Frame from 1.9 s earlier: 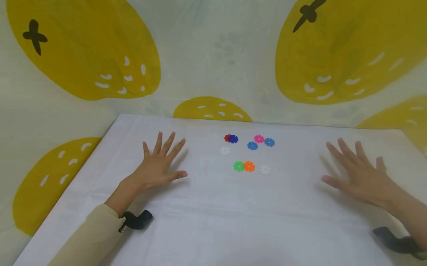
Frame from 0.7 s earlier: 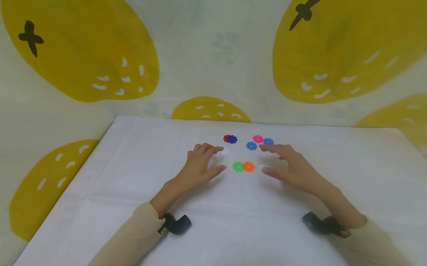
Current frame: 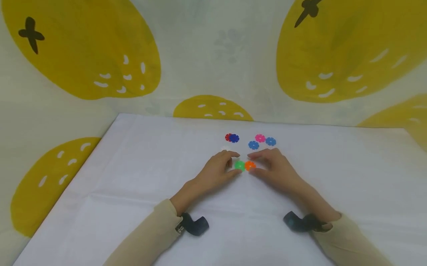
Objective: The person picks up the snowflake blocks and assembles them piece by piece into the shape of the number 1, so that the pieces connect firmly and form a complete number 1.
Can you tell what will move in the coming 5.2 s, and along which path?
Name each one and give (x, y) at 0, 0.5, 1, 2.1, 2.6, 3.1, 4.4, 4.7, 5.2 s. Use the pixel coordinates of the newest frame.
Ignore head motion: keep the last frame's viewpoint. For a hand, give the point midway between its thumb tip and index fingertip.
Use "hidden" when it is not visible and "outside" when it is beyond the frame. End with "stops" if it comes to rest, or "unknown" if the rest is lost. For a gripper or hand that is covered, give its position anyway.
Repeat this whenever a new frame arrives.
green snowflake block: (240, 166) (240, 166) (240, 171) (234, 157) (236, 157) (238, 159) (237, 167) stops
orange snowflake block: (250, 166) (251, 164) (251, 165) (252, 156) (250, 155) (249, 157) (246, 166) stops
right hand: (255, 165) (254, 166) (254, 166) (258, 156) (256, 155) (254, 157) (251, 167) stops

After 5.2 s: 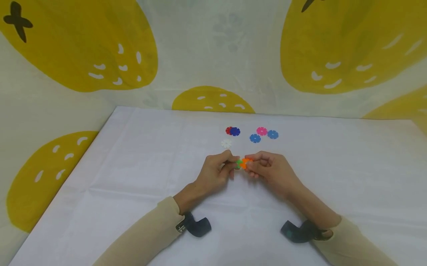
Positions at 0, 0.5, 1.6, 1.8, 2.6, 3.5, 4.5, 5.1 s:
right hand: (251, 164) (253, 157) (254, 157) (254, 157) (254, 158) (276, 152) (272, 164) (270, 165)

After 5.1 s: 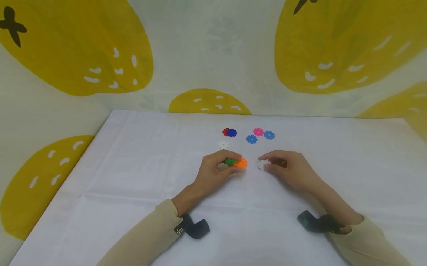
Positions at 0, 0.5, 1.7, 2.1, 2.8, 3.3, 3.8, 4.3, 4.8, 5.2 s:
green snowflake block: (230, 161) (230, 162) (231, 163) (231, 163) (230, 165) (230, 163) (231, 161) (227, 163) (226, 164) (219, 157)
orange snowflake block: (241, 164) (242, 165) (243, 166) (242, 166) (241, 169) (241, 166) (241, 163) (238, 166) (236, 166) (229, 159)
white snowflake block: (263, 164) (258, 162) (254, 165) (253, 166) (249, 167) (249, 165) (250, 164) (248, 166) (247, 166) (241, 158)
right hand: (267, 165) (263, 163) (260, 166) (259, 167) (257, 169) (257, 167) (258, 164) (256, 167) (256, 168) (258, 163)

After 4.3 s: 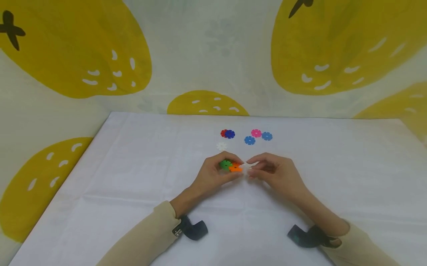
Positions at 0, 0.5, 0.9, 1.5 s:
green snowflake block: (225, 165) (224, 166) (217, 160) (203, 161)
orange snowflake block: (236, 168) (234, 168) (227, 161) (212, 161)
white snowflake block: (246, 168) (244, 168) (238, 161) (223, 160)
left hand: (246, 169) (245, 170) (237, 161) (222, 160)
right hand: (254, 169) (253, 170) (256, 165) (238, 149)

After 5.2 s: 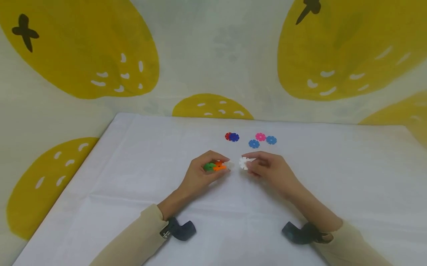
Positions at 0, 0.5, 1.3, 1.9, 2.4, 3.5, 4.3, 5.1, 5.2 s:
orange snowflake block: (220, 166) (221, 168) (222, 169) (221, 171) (221, 170) (217, 172) (214, 174) stops
white snowflake block: (232, 166) (231, 167) (230, 169) (230, 170) (230, 169) (226, 171) stops
white snowflake block: (245, 163) (242, 165) (239, 168) (238, 169) (238, 168) (234, 173) stops
left hand: (232, 167) (233, 169) (235, 171) (233, 172) stops
right hand: (250, 163) (249, 165) (246, 167) (245, 169) (245, 168) (242, 168) (240, 169) (247, 164) (249, 163)

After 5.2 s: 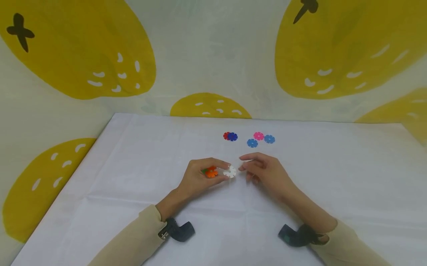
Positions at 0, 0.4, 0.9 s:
right hand: (248, 162) (257, 147) (259, 140)

